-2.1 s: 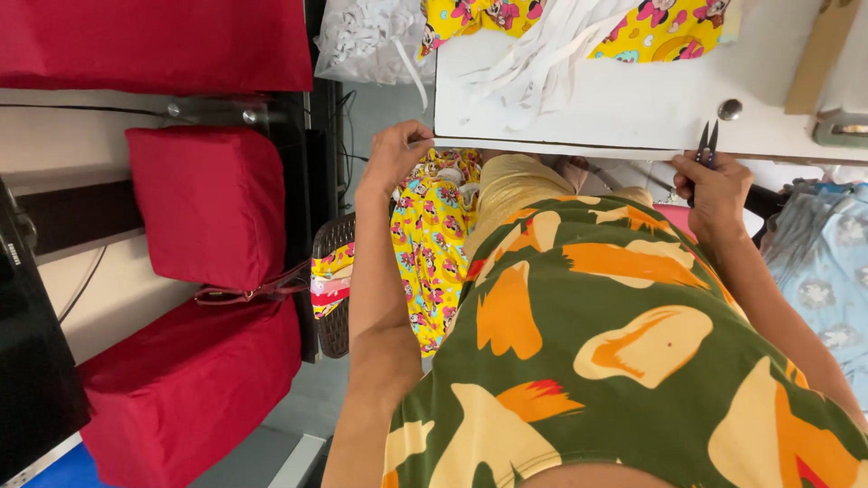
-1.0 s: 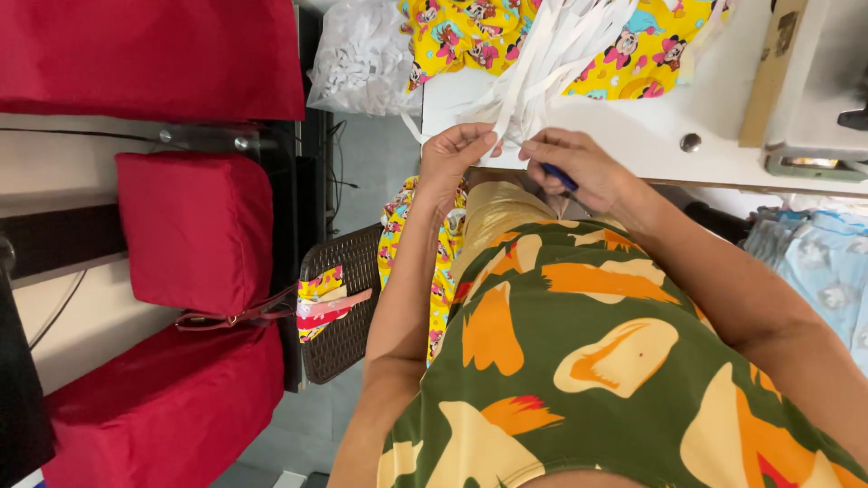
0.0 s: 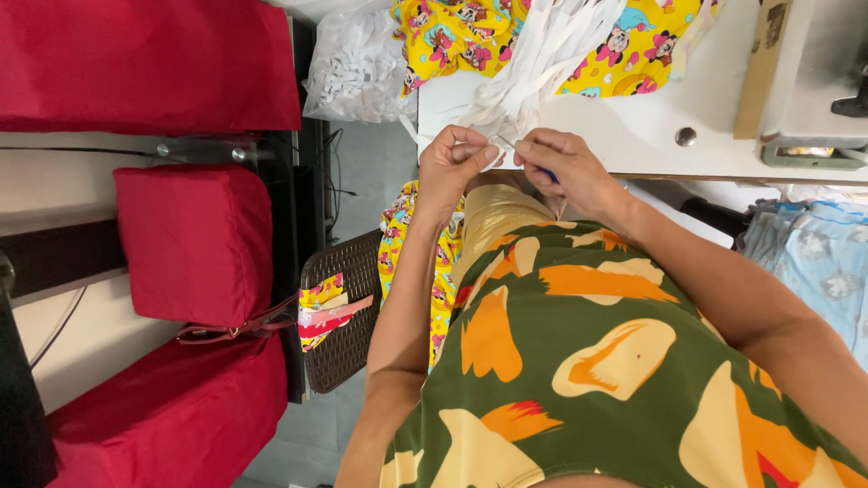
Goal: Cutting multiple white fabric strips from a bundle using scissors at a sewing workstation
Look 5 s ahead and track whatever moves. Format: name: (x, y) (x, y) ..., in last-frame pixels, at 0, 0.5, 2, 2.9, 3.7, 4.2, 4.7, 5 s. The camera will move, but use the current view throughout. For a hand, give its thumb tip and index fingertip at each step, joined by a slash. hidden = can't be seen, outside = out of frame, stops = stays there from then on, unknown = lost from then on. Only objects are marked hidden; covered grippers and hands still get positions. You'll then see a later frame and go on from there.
small blue-handled scissors: (534, 164) hidden (670, 177) hidden (521, 161) (557, 180) (691, 163) (673, 176)
white fabric strip: (494, 157) (646, 262) (532, 176) (500, 86) (510, 106) hidden hidden hidden
white fabric strip: hidden hidden hidden hidden hidden (542, 199) (552, 175) (547, 179)
left hand: (498, 151)/(485, 140) (556, 254)/(563, 240) (417, 177)/(414, 174) (463, 137)/(462, 132) (495, 149)/(492, 140) (537, 207)/(540, 176) (452, 182)/(443, 182) (456, 190)/(446, 182)
right hand: (516, 153)/(517, 158) (756, 265)/(782, 275) (642, 182)/(649, 188) (754, 33)/(780, 32) (505, 140)/(507, 162) (541, 197)/(542, 193) (663, 181)/(671, 181) (648, 180)/(653, 181)

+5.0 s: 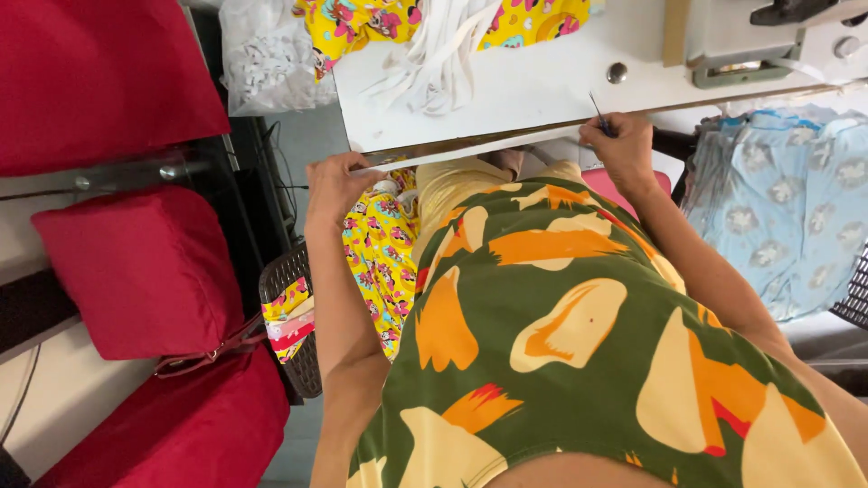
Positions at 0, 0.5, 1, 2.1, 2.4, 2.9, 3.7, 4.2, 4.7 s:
small blue-handled scissors: (604, 122) (608, 119) (598, 122) (456, 157) (455, 143) (445, 136) (556, 128) (612, 123) (609, 127)
white fabric strip: (477, 149) (471, 144) (460, 148) (411, 83) (413, 80) (415, 73) hidden hidden hidden
white fabric strip: hidden hidden hidden hidden hidden (420, 142) (547, 166) (478, 147) (469, 146)
left hand: (386, 179)/(375, 172) (365, 168)/(355, 164) (341, 171)/(342, 173) (406, 133)/(401, 124) (413, 129)/(405, 120) (419, 131)/(409, 122) (425, 219)/(420, 208) (383, 174)/(374, 171) (362, 170)/(355, 169)
right hand: (580, 131)/(585, 131) (581, 128)/(585, 129) (573, 132)/(577, 139) (430, 136)/(434, 155) (431, 121)/(435, 146) (426, 122)/(438, 147) (704, 122)/(732, 115) (583, 131)/(592, 130) (576, 130)/(586, 129)

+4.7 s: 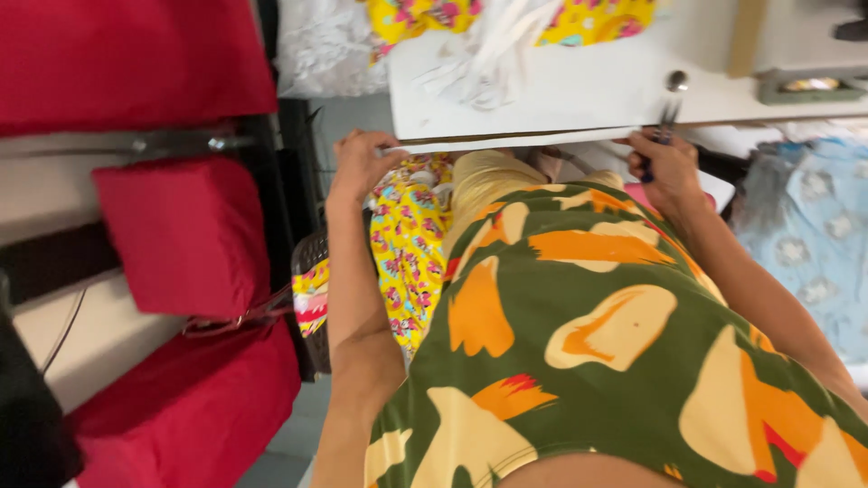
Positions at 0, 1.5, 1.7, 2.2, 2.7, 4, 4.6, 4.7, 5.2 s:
small blue-handled scissors: (663, 134) (513, 145) (508, 139) (485, 113) hidden (659, 123) (651, 129) (650, 124) (582, 128)
white fabric strip: (515, 141) (468, 77) (475, 78) hidden hidden hidden hidden hidden hidden
white fabric strip: hidden hidden hidden (475, 128) (564, 219) (516, 140) (506, 142) (505, 140) (441, 25)
left hand: (406, 154)/(399, 153) (455, 119)/(453, 110) (461, 120)/(459, 110) (473, 137)/(462, 116) (518, 228)/(513, 200) (403, 157)/(394, 150) (383, 148)/(385, 152) (383, 148)/(384, 153) (424, 92)/(420, 83)
right hand: (628, 135)/(638, 134) (484, 121)/(485, 146) (479, 115)/(481, 141) (484, 114)/(490, 135) (631, 211)/(634, 203) (637, 134)/(642, 136) (631, 142)/(631, 147) (629, 137)/(629, 140) outside

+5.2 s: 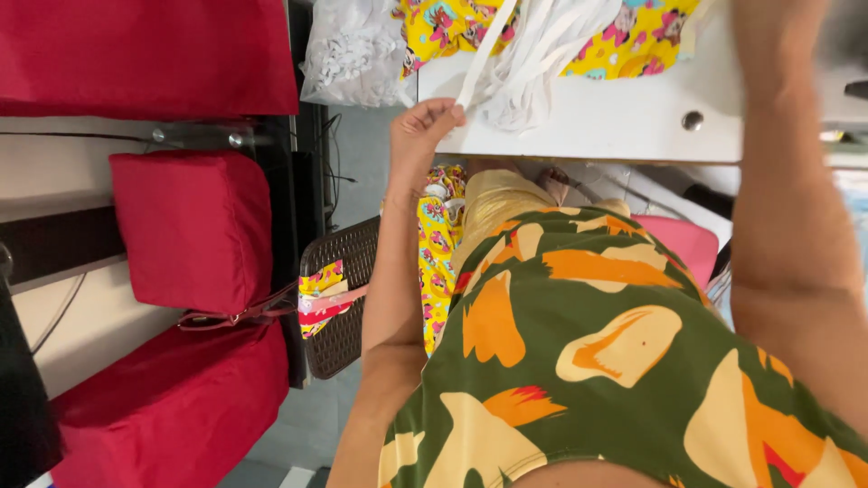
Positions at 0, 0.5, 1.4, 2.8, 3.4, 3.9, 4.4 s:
small blue-handled scissors: (607, 159) (531, 154) hidden (543, 137) (751, 143) (680, 170) (673, 170)
white fabric strip: (484, 52) (492, 88) (505, 61) (505, 61) hidden hidden hidden
white fabric strip: hidden hidden (508, 142) (514, 152) (558, 162) (542, 168) (529, 169)
left hand: (462, 111)/(459, 103) (488, 133)/(484, 125) (504, 150)/(494, 124) (507, 154)/(496, 128) (435, 178)/(428, 180) (432, 168)/(425, 164) (419, 163)/(416, 165)
right hand: (697, 19)/(696, 21) (510, 130)/(509, 151) (524, 136)/(522, 152) (513, 167)/(517, 143) (710, 156)/(724, 164) (650, 173)/(657, 179) (643, 173)/(648, 180)

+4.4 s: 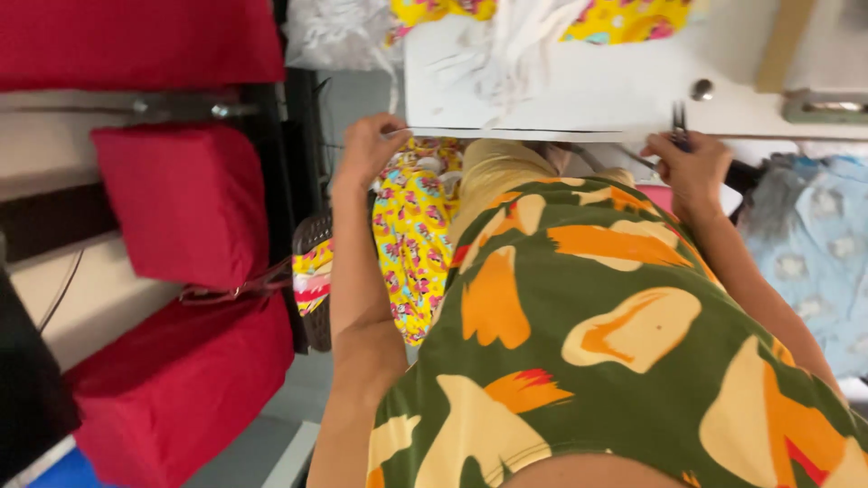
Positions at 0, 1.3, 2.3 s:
small blue-handled scissors: (681, 133) hidden (502, 119)
white fabric strip: (526, 134) (488, 38) (493, 49)
left hand: (409, 130)/(406, 132) (473, 85)/(470, 71) (467, 100)/(457, 87)
right hand: (648, 136)/(654, 144) (587, 47)/(581, 53) (475, 95)/(484, 126)

